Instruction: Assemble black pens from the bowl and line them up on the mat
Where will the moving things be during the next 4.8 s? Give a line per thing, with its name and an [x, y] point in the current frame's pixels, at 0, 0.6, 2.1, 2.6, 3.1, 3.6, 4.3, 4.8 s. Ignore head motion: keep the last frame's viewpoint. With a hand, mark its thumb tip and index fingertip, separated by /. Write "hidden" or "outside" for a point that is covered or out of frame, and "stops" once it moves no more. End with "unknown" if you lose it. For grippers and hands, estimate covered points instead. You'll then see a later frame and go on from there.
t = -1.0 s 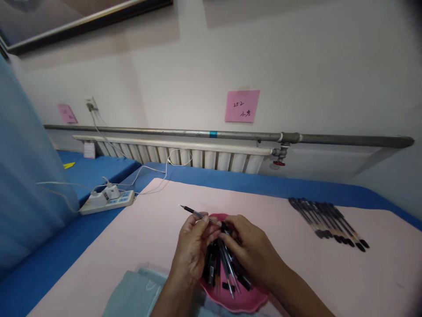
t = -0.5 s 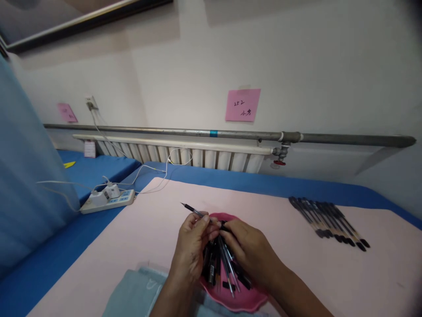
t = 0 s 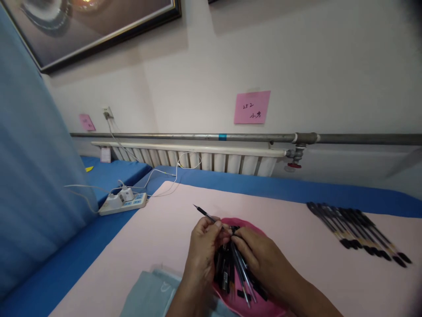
black gel pen: [214, 221] [215, 220] [200, 220] [202, 219] [243, 235] stops
left hand: [224, 218]/[220, 221] [221, 219]/[220, 217] [208, 214]/[206, 212] [210, 215]/[209, 214] [245, 230]/[247, 244] stops
right hand: [234, 237]/[232, 244] [232, 238]/[230, 244] [223, 266]/[226, 277] [219, 269]/[216, 272] [260, 210]/[258, 211] [260, 210]/[259, 213] [255, 215]/[254, 218] [253, 214]/[248, 211]

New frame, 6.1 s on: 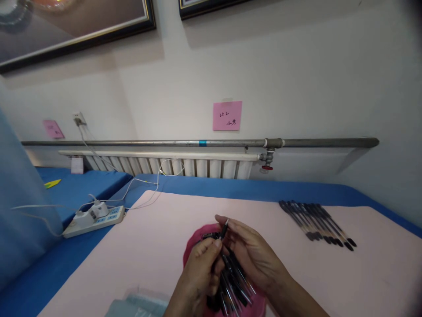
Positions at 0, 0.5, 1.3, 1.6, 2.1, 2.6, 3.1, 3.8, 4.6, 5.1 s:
black gel pen: [220, 241] [219, 241] [184, 225] [185, 228] [186, 232] hidden hidden hidden [289, 253] [244, 284]
left hand: [222, 234]/[224, 250] [222, 236]/[222, 253] [189, 223]/[190, 232] unknown
right hand: [227, 219]/[220, 216] [225, 222]/[223, 218] [234, 231]/[228, 228] unknown

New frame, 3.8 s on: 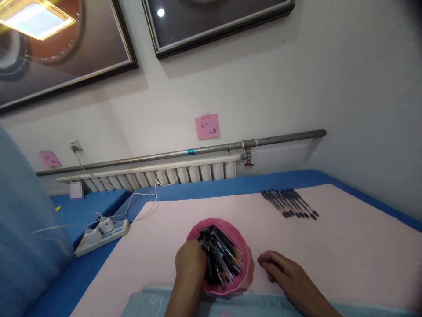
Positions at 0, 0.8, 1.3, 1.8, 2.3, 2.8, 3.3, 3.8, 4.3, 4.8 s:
black gel pen: hidden [258, 225] [230, 254] [236, 253] [227, 246] [228, 245] [259, 215] [240, 219] [222, 240] [218, 236]
left hand: [200, 248]/[204, 249] [229, 258]/[228, 255] [221, 236]/[217, 233] [233, 244]/[226, 245] [214, 232]/[209, 231] [218, 229]/[214, 230] [211, 229]/[210, 225] [214, 226]/[212, 224] [203, 220]/[203, 224] [188, 219]/[190, 218]
right hand: [263, 259]/[260, 266] [262, 213]/[258, 217] [230, 263]/[245, 275] [234, 256]/[240, 255] [242, 261]/[240, 266] [244, 263]/[243, 268] [268, 225]/[267, 229] [252, 231]/[250, 236] [240, 253]/[236, 259] [242, 250]/[241, 255]

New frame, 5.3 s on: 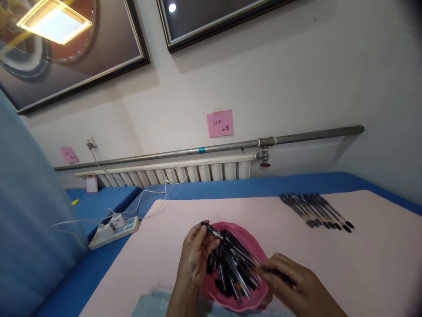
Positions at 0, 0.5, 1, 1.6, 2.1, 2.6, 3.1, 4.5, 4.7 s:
black gel pen: [236, 248] [244, 238] [285, 215] [290, 211] stops
left hand: [207, 225]/[207, 223] [215, 229]/[215, 226] [216, 233]/[217, 228] [211, 232]/[212, 229] [194, 227]/[195, 229] [200, 241]/[205, 239] [210, 246]/[217, 248] [227, 255]/[222, 252] [227, 250]/[221, 250]
right hand: [261, 268]/[257, 275] [267, 254]/[261, 259] [299, 223]/[294, 227] [302, 221]/[297, 223] [278, 230]/[276, 234] [271, 236]/[268, 241] [271, 236]/[268, 242] [242, 255]/[239, 251] [244, 254]/[238, 250]

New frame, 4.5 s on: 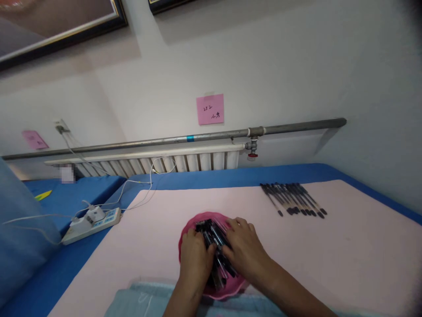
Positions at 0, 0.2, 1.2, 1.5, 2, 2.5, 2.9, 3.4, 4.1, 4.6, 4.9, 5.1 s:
clear pen barrel with black refill: hidden hidden [245, 211] [245, 211] [244, 213] [223, 222] [188, 222] [188, 220] [191, 223] [217, 230] [229, 233] [228, 232]
black pen tip grip: hidden hidden hidden hidden hidden hidden hidden hidden hidden [242, 209] [237, 214] [235, 216]
left hand: [211, 243]/[207, 240] [212, 239]/[206, 238] [225, 235]/[232, 230] [225, 236]/[232, 231] [226, 237]/[233, 233] [221, 233]/[224, 227] [185, 213]/[186, 205] [186, 214]/[187, 205] [190, 214]/[192, 206] [216, 225]/[222, 229] [225, 231]/[231, 239] [224, 231]/[229, 240]
right hand: [226, 243]/[223, 239] [228, 242]/[222, 238] [244, 206]/[244, 213] [245, 206]/[245, 213] [241, 213]/[243, 219] [232, 221]/[227, 222] [230, 236]/[224, 243] [229, 265]/[229, 276] [232, 265]/[228, 274] [243, 207]/[244, 204] [239, 213]/[241, 210] [237, 215]/[238, 211]

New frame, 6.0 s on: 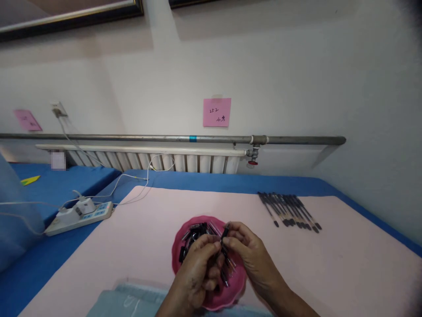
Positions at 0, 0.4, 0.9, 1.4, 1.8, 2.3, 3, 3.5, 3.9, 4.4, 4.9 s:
clear pen barrel with black refill: [220, 246] [218, 246] [258, 257] [271, 258] [274, 258] [298, 257] [295, 261] [287, 258] [289, 262] [285, 261] [284, 262]
black pen tip grip: [226, 232] [228, 228] [268, 243] [281, 244] [286, 244] [326, 250] [321, 253] [311, 251] [314, 253] [310, 254] [307, 253]
left hand: [223, 239]/[218, 240] [214, 231]/[216, 238] [177, 244]/[185, 241] [186, 257]/[187, 258] [183, 256]/[186, 261] [276, 274]/[265, 268] [270, 270]/[259, 266] [267, 269]/[249, 252] [264, 262]/[259, 280] [257, 254]/[260, 281] [264, 263]/[254, 278]
right hand: [223, 238]/[224, 231] [222, 234]/[222, 237] [261, 243]/[264, 244] [272, 247]/[274, 249] [277, 244]/[281, 250] [317, 250]/[309, 252] [310, 254]/[301, 254] [299, 248]/[297, 258] [302, 251]/[297, 260] [298, 253]/[296, 263] [295, 251]/[292, 262]

